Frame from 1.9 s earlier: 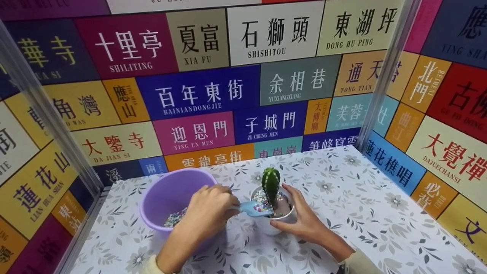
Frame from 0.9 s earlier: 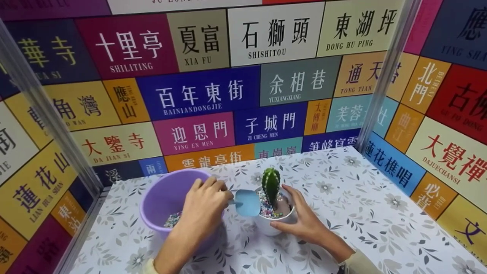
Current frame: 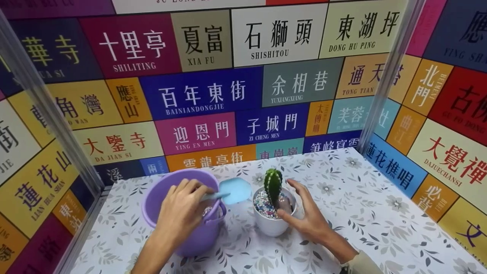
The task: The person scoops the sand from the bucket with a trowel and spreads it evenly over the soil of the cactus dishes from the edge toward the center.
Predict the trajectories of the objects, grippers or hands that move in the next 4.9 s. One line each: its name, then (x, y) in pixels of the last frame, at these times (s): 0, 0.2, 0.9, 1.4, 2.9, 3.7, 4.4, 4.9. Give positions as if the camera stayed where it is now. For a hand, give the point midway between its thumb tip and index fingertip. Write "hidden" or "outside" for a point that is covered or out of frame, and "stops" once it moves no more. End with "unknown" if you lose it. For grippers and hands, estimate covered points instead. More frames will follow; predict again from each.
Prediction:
light blue plastic trowel: (229, 192) (224, 188) (208, 186) (192, 187) (188, 198) (178, 219) (181, 215) (187, 213)
left hand: (218, 193) (213, 191) (195, 191) (181, 192) (179, 201) (173, 209) (176, 206) (182, 208)
right hand: (289, 191) (291, 188) (280, 200) (244, 212) (218, 192) stops

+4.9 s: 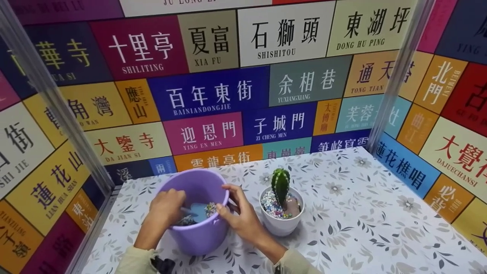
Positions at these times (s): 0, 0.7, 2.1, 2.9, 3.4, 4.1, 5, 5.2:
light blue plastic trowel: (195, 212) (198, 212) (200, 198) (197, 194) (196, 193) (206, 192) (232, 195) (238, 197)
left hand: (190, 207) (195, 209) (190, 199) (186, 197) (185, 197) (195, 196) (221, 197) (227, 198)
right hand: (225, 193) (225, 193) (226, 191) (228, 189) (232, 195) (257, 215) (303, 190) (300, 190)

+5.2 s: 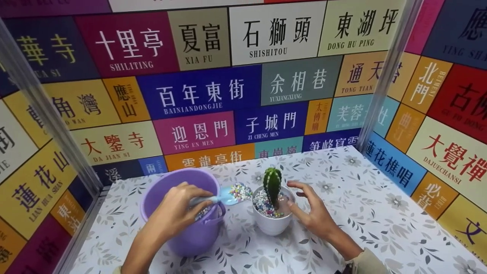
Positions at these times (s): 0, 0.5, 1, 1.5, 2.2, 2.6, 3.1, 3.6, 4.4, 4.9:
light blue plastic trowel: (229, 196) (235, 199) (243, 203) (243, 205) (243, 203) (241, 205) (240, 207) (241, 208) (241, 210) (244, 206)
left hand: (218, 197) (228, 198) (235, 202) stops
right hand: (292, 189) (286, 198) (285, 200) (283, 201) stops

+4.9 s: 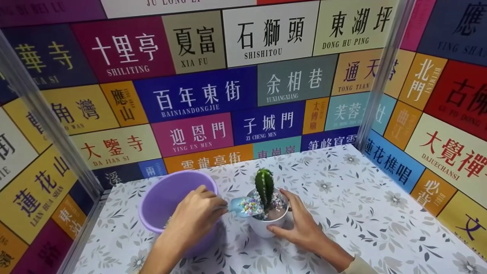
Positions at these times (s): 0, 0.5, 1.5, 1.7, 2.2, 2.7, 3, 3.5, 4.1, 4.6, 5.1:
light blue plastic trowel: (240, 207) (238, 205) (246, 212) (247, 213) (244, 208) (242, 205) (243, 205) (240, 202) (236, 198) (231, 197) (224, 193)
left hand: (232, 205) (229, 203) (238, 210) (239, 209) (237, 204) (233, 201) (236, 200) (230, 199) (225, 194) (221, 193) (213, 194)

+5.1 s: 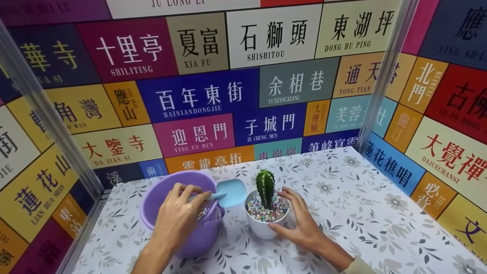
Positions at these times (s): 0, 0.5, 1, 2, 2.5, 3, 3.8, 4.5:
light blue plastic trowel: (226, 193) (211, 189) (193, 186) (190, 194) (179, 216) (180, 219) (187, 218) (190, 216)
left hand: (215, 195) (199, 194) (181, 191) (179, 196) (173, 209) (177, 214) (182, 216) (187, 214)
right hand: (279, 204) (272, 209) (243, 220) (212, 194) stops

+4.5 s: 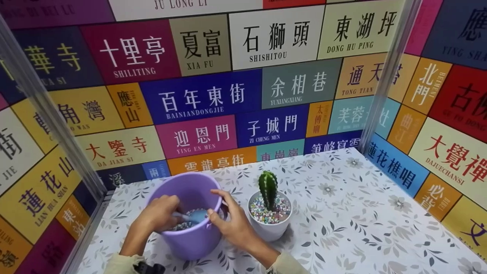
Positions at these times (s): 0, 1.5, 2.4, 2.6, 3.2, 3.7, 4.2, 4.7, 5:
light blue plastic trowel: (193, 218) (192, 206) (194, 201) (197, 200) (210, 201) (223, 202) (233, 204) (241, 206) (244, 210)
left hand: (190, 216) (180, 208) (180, 204) (183, 204) (197, 205) (210, 206) (222, 206) (228, 208) (233, 210)
right hand: (215, 196) (217, 195) (228, 203) (234, 213) (285, 201) (289, 193) (284, 203) stops

